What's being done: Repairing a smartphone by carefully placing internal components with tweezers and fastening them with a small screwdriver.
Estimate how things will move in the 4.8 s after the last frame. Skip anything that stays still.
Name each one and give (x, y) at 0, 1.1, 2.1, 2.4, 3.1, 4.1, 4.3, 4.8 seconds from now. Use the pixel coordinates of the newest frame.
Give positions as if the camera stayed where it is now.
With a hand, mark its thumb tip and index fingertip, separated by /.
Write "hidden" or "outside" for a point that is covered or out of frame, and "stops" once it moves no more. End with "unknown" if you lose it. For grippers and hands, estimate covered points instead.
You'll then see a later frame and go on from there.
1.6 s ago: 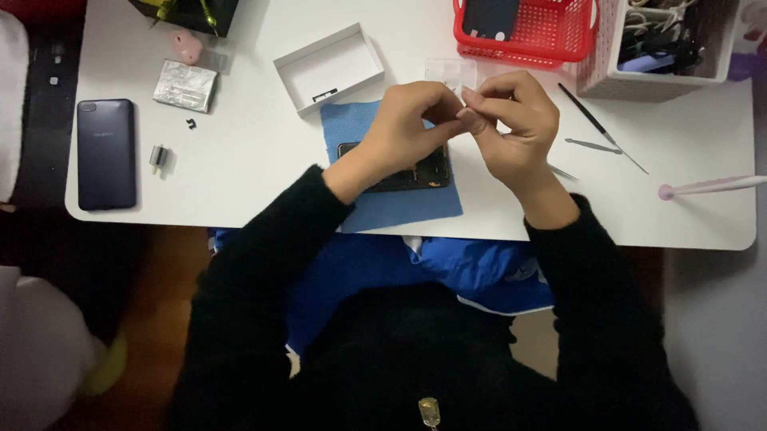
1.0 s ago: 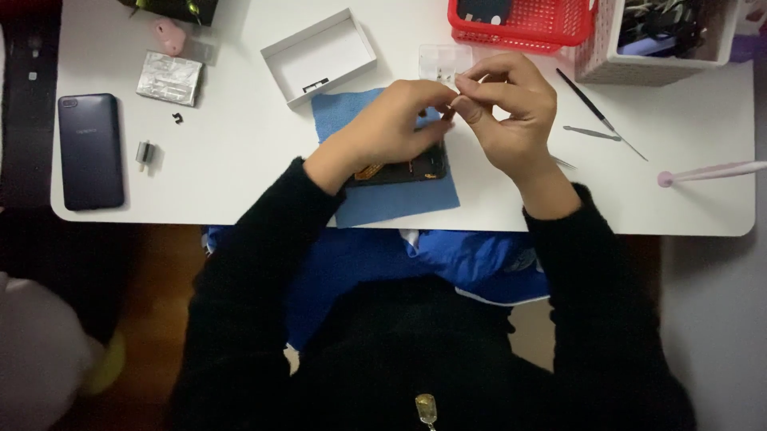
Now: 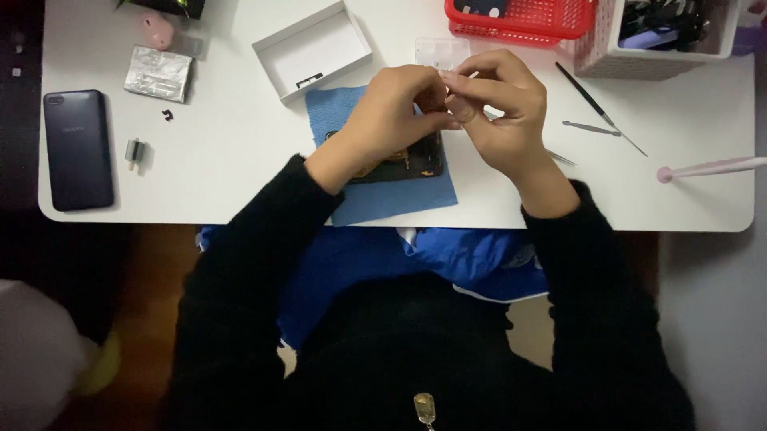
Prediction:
red precision screwdriver: (448, 105) (443, 109) (441, 113) (448, 108) (450, 106) (462, 152) (460, 151) (445, 103)
opened smartphone with orange flex cables: (386, 160) (386, 160) (386, 160) (386, 160) (378, 131) (379, 143) stops
left hand: (457, 122)/(441, 106) (442, 123)/(452, 110) (459, 125)/(454, 108) (456, 118)/(444, 117) (461, 126)/(446, 121) (432, 175)/(404, 115) (437, 167)/(403, 114) (454, 112)/(425, 121)
right hand: (448, 94)/(446, 77) (449, 91)/(445, 77) (448, 94)/(445, 82) (449, 93)/(448, 79) (448, 95)/(448, 83) (449, 111)/(447, 113) (453, 102)/(449, 107) (465, 85)/(458, 65)

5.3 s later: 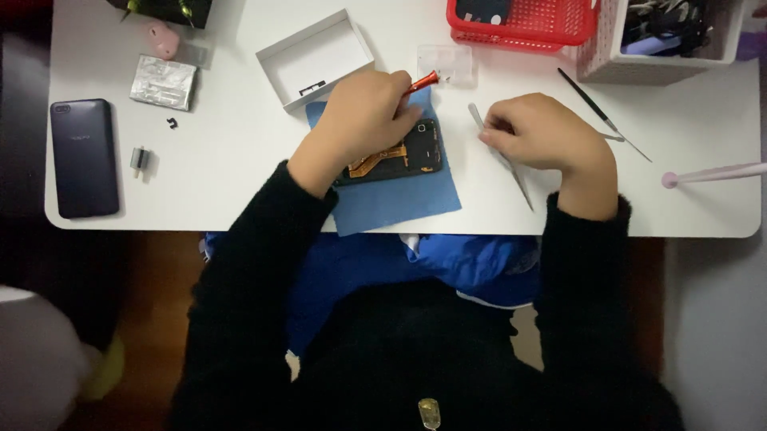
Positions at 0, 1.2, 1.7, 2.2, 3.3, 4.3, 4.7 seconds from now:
metal tweezers: (502, 156) (492, 70) (488, 71) (499, 68) (503, 119) stops
left hand: (417, 105)/(393, 107) (408, 107)/(392, 111) (410, 108)/(393, 110) (410, 105)/(394, 107) (422, 118)/(401, 112) (424, 117)/(402, 112) (430, 126)/(404, 114)
right hand: (483, 135)/(497, 141) (474, 70)/(483, 65) (469, 70)/(478, 62) (478, 67)/(488, 60) (490, 121)/(496, 120) stops

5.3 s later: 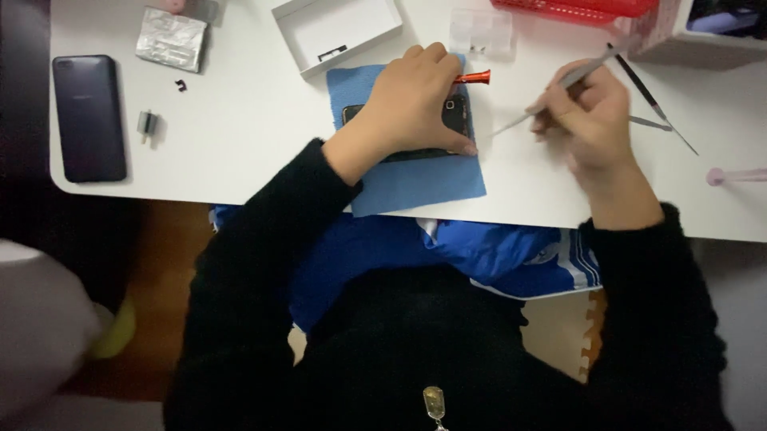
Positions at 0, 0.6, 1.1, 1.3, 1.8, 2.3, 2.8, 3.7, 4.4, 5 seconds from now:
red precision screwdriver: (460, 79) (460, 78) (481, 78) (506, 89) (496, 101) (493, 105) (494, 119) (502, 116) stops
metal tweezers: (561, 87) (561, 103) (561, 89) (562, 81) (563, 57) stops
left hand: (471, 155)/(445, 92) (471, 156)/(446, 90) (481, 92)/(490, 108) (494, 113)/(505, 109) (490, 132)/(482, 125) (487, 139)/(478, 128) (497, 153)/(485, 132) (495, 152)/(483, 134) (499, 161)/(481, 131) (479, 147)/(479, 143)
right hand: (546, 89)/(551, 87) (550, 100)/(568, 136) (496, 62)/(496, 56) (522, 54)/(517, 62) (503, 75)/(501, 80) (500, 82)/(493, 85) (501, 103)/(478, 85) (491, 123)/(479, 105) (491, 127)/(479, 109) (489, 129)/(477, 111)

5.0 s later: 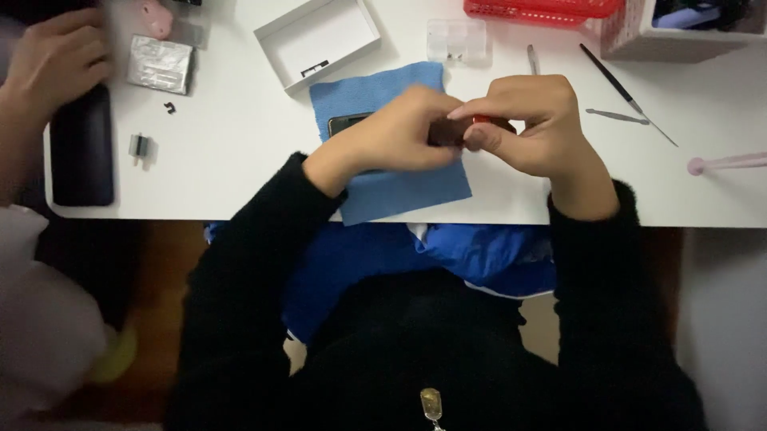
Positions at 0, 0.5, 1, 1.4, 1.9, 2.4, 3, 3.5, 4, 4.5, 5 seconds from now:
red precision screwdriver: (477, 123) (471, 126) (469, 128) (472, 126) (476, 124) (474, 125) (473, 128) (448, 54) (391, 74) (403, 98) (410, 101)
metal tweezers: (533, 62) (533, 62) (533, 62) (533, 62) (533, 62) (533, 62) (533, 62) (533, 62) (534, 112) (518, 110) (578, 68)
left hand: (459, 152)/(459, 149) (466, 164)/(471, 139) (472, 164)/(467, 139) (475, 162)/(459, 143) (475, 157)/(455, 143) (466, 157)/(444, 149) (463, 161)/(458, 158) (442, 71)/(453, 73) (376, 81)/(371, 87) (396, 95)/(383, 91) (418, 99)/(396, 97)
right hand: (465, 135)/(454, 118) (461, 126)/(456, 117) (457, 129)/(453, 117) (465, 136)/(455, 118) (463, 135)/(455, 121) (462, 139)/(452, 122) (463, 139)/(449, 125) (519, 65)/(531, 67) (529, 127)/(549, 140) (535, 134)/(539, 145) (573, 80)/(568, 44)

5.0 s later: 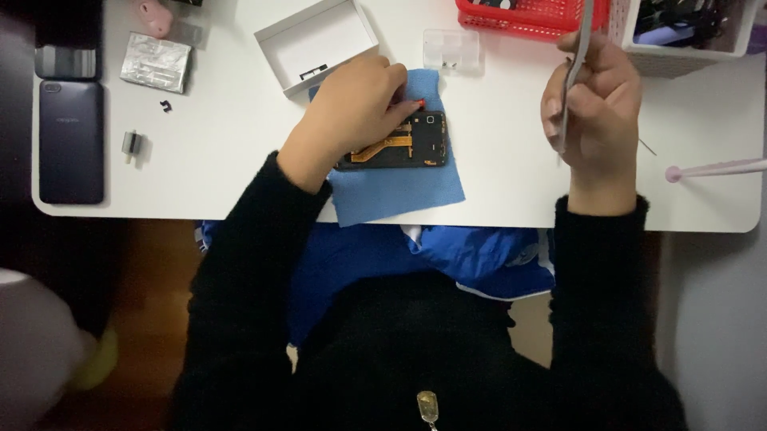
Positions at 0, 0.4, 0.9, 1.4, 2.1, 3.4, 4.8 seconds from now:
metal tweezers: (572, 77) (551, 51) (536, 28) (516, 35) (513, 35) (506, 40) (512, 45)
right hand: (565, 88)/(560, 55) (518, 62)/(540, 45) (493, 33)/(518, 23) (478, 43)/(503, 29) (477, 44)/(499, 30) (475, 46)/(491, 38) (487, 45)/(496, 44)

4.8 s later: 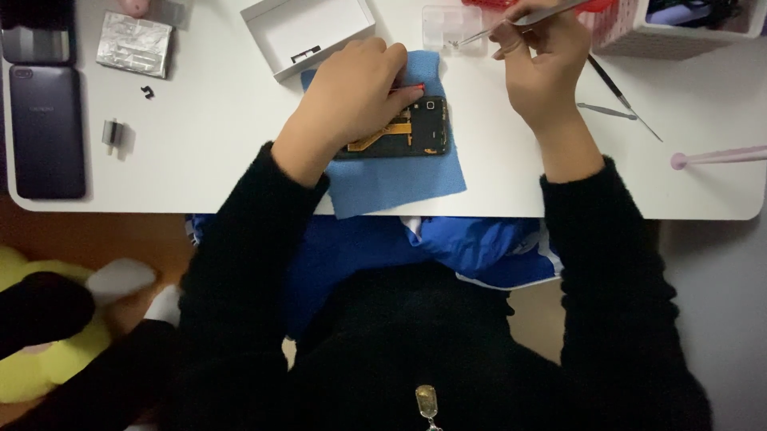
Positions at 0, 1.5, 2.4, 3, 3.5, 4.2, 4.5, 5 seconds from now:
metal tweezers: (524, 20) (480, 44) (492, 40) (528, 39) (535, 41) (531, 42) (526, 40) (536, 38)
left hand: (419, 90)/(393, 83) (405, 86)/(403, 73) (418, 93)/(413, 89) (443, 77)/(436, 72) (446, 72)/(438, 71) (447, 72)/(435, 69) (445, 69)/(435, 66) (445, 63)/(433, 63)
right hand: (494, 21)/(503, 20) (456, 54)/(468, 44) (476, 40)/(489, 36) (527, 33)/(527, 36) (530, 40)/(531, 38) (524, 40)/(525, 37) (524, 37)/(524, 35) (517, 36)/(524, 36)

